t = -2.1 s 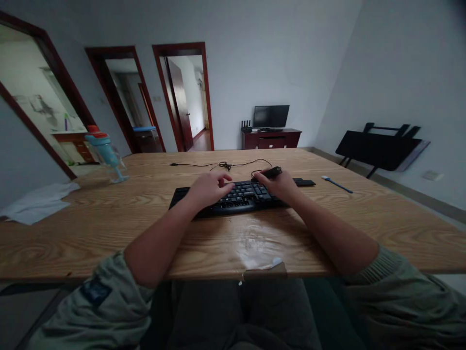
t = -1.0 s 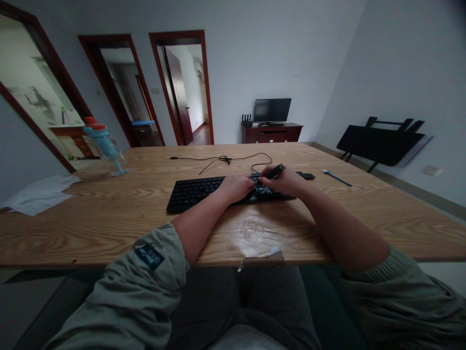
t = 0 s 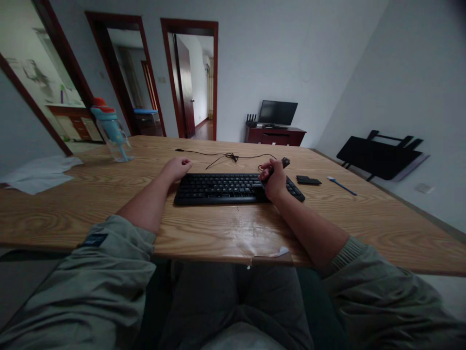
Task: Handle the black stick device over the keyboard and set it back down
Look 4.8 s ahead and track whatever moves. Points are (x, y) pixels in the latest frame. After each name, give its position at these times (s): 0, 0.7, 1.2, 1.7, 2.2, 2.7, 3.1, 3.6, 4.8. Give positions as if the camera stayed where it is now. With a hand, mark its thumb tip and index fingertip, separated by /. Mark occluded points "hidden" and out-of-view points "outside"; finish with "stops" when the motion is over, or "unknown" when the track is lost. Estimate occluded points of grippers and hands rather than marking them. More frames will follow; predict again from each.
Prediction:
black stick-shaped tool: (274, 167) (269, 165) (254, 162) (275, 158) (270, 181) (274, 170) (269, 180) (264, 183) (284, 165)

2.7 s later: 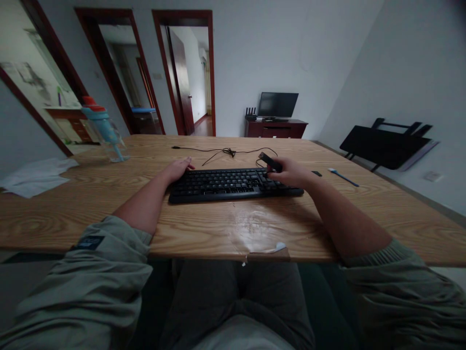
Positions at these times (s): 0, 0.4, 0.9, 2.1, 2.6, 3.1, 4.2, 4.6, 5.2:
black stick-shaped tool: (271, 163) (266, 174) (261, 177) (281, 157) (284, 160) (297, 155) (318, 161) (316, 163) (333, 152)
right hand: (268, 177)/(266, 174) (265, 184)/(262, 184) (261, 184)/(261, 186) (272, 169)/(268, 164) (278, 169)/(276, 169) (291, 166)/(290, 164) (318, 170)/(315, 168) (313, 170)/(311, 169) (327, 159)/(324, 157)

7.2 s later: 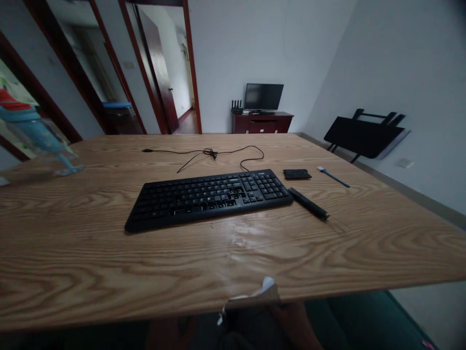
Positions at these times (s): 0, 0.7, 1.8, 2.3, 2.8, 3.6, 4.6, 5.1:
black stick-shaped tool: (307, 203) (307, 203) (307, 203) (307, 203) (300, 195) (249, 167) (256, 175) (255, 181)
left hand: (195, 319)/(199, 295) (187, 325)/(204, 295) (167, 181)/(172, 173) (173, 183)/(177, 178) (172, 169)/(174, 167) (170, 174)/(173, 171) (188, 182)/(192, 177) (221, 201)/(225, 201)

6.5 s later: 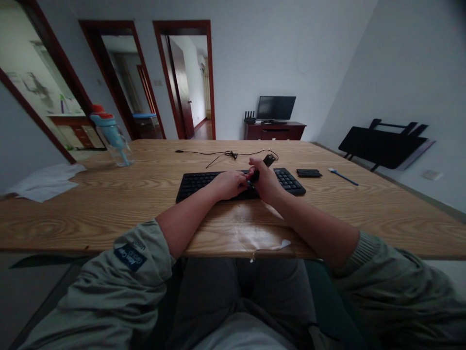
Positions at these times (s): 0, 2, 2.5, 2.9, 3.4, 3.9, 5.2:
black stick-shaped tool: (263, 166) hidden (273, 150) (272, 174) (281, 165) (315, 169) (310, 172)
left hand: (245, 188)/(246, 192) (205, 165)/(206, 174) stops

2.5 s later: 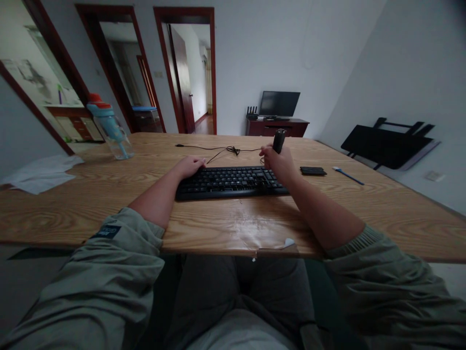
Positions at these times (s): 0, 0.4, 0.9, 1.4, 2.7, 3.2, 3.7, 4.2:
black stick-shaped tool: (277, 146) (275, 171) (285, 162) (319, 167) (313, 170) (311, 170) (316, 165) (312, 168)
right hand: (263, 148)/(263, 155) (270, 185)/(270, 182) (280, 172)/(277, 172) (315, 179)/(312, 174) (311, 181)/(309, 179) (310, 179)/(308, 176) (309, 173)/(312, 173) (307, 177)/(310, 175)

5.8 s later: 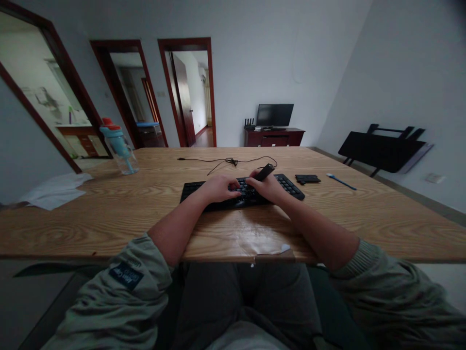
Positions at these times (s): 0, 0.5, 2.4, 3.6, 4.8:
black stick-shaped tool: (264, 173) (255, 172) hidden (317, 172) (314, 175)
left hand: (241, 194)/(240, 191) (234, 193)/(238, 193) (194, 176)/(194, 180) stops
right hand: (246, 179)/(249, 182) (240, 172)/(245, 179) unknown

